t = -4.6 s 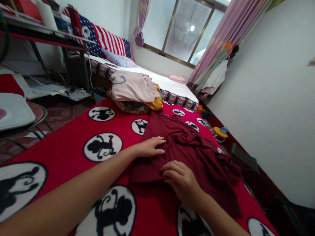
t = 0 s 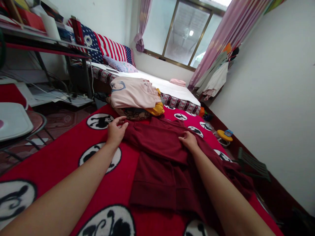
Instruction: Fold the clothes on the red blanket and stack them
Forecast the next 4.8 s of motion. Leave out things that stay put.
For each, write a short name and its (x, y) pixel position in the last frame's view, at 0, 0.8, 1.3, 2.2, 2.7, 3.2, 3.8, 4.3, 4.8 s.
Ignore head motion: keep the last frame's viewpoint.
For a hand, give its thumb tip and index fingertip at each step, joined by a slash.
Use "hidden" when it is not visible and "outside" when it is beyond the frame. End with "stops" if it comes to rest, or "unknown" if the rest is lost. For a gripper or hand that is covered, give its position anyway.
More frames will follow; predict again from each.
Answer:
maroon zip sweatshirt: (170, 164) (176, 168) (176, 167) (175, 166) (184, 169) (187, 169) (175, 166) (175, 168) (171, 165)
left hand: (128, 123)/(126, 117) (148, 117)/(146, 111) (160, 138)/(160, 133) (168, 149)/(170, 143) (168, 150)/(168, 140) (168, 149)/(168, 141) (161, 139)/(159, 125) (162, 144)/(162, 139) (159, 143)/(159, 142)
right hand: (181, 136)/(182, 132) (183, 136)/(177, 138) (183, 140)/(184, 138) (181, 143)/(181, 138) (228, 163)/(225, 155) unknown

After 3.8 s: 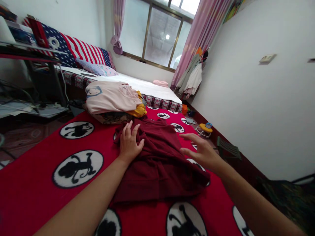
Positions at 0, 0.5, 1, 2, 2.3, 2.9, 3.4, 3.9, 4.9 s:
maroon zip sweatshirt: (157, 161) (158, 163) (156, 161) (156, 162) (153, 160) (151, 156) (153, 157) (152, 157) (150, 158)
left hand: (143, 139)/(140, 125) (146, 143)/(145, 138) (142, 142)/(142, 142) (139, 142)/(142, 139) (131, 140)/(139, 136) unknown
right hand: (181, 151)/(179, 137) (191, 172)/(189, 171) (178, 130)/(176, 127) (168, 132)/(168, 124) (166, 141)/(167, 136) (169, 139)/(167, 137) (165, 147)/(164, 148) (167, 168)/(165, 170) (156, 127)/(156, 127)

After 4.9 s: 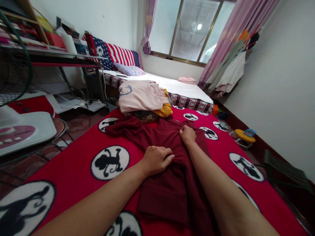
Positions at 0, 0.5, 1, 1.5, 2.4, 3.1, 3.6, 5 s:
maroon zip sweatshirt: (175, 164) (168, 164) (171, 163) (170, 163) (175, 163) (188, 169) (195, 174) (184, 162)
left hand: (174, 156)/(171, 156) (159, 143)/(161, 144) (124, 133)/(128, 137) (121, 136)/(123, 137) (122, 111)/(121, 109) (202, 121)/(208, 118) (187, 170)/(193, 171) (185, 172)/(192, 173)
right hand: (182, 129)/(182, 129) (170, 149)/(170, 142) (164, 155)/(165, 153) (164, 158)/(167, 161) (163, 154)/(163, 154) (253, 131)/(248, 130) unknown

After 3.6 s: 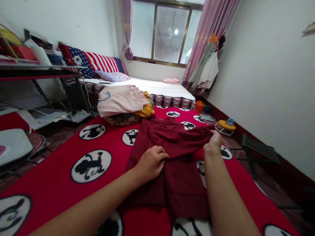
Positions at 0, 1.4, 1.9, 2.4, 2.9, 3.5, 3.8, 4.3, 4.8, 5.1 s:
maroon zip sweatshirt: (170, 161) (164, 154) (170, 160) (170, 160) (161, 159) (161, 158) (160, 158) (160, 170) (165, 132) (163, 133)
left hand: (165, 160)/(171, 160) (164, 162)/(170, 162) (167, 156)/(166, 157) (156, 151)/(157, 145) (154, 145)/(156, 148) (141, 167)/(150, 153) (112, 188)/(135, 180) (115, 190)/(126, 194) (157, 118)/(156, 109) (161, 145)/(160, 133)

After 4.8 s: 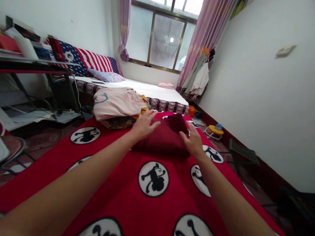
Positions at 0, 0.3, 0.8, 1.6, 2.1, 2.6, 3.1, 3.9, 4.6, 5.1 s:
maroon zip sweatshirt: (163, 136) (161, 137) (159, 139) (161, 148) (156, 148) (160, 149) (170, 134) (166, 152) (171, 137) (182, 127)
left hand: (157, 123)/(156, 114) (159, 149)/(157, 137) (140, 140)/(136, 139) (165, 150)/(165, 142) (142, 139)/(140, 132) (146, 137)/(141, 129) (142, 135)/(152, 128) (138, 152)/(146, 155) (138, 147)/(145, 145) (140, 147)/(146, 148)
right hand: (180, 133)/(183, 123) (172, 145)/(172, 138) (180, 144)/(183, 140) (170, 144)/(167, 136) (174, 146)/(173, 140) (175, 139)/(180, 137) (198, 143)/(196, 136) (159, 137)/(155, 130) (169, 119)/(168, 116) (197, 125)/(200, 120)

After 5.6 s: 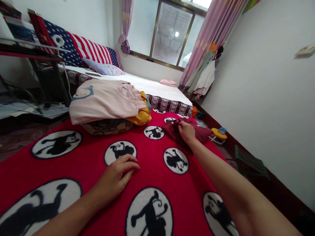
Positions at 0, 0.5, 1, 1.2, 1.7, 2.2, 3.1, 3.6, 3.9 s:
maroon zip sweatshirt: (188, 132) (189, 130) (183, 125) (181, 124) (180, 123) (183, 124) (186, 126) stops
left hand: (134, 168)/(141, 172) (133, 168)/(141, 172) (133, 168)/(141, 172) (133, 168)/(141, 172) (134, 167)/(141, 172) (133, 168)/(141, 172) (131, 169)/(140, 164) (104, 102)/(96, 90) (103, 102)/(98, 98)
right hand: (179, 126)/(178, 126) (173, 131)/(174, 127) unknown

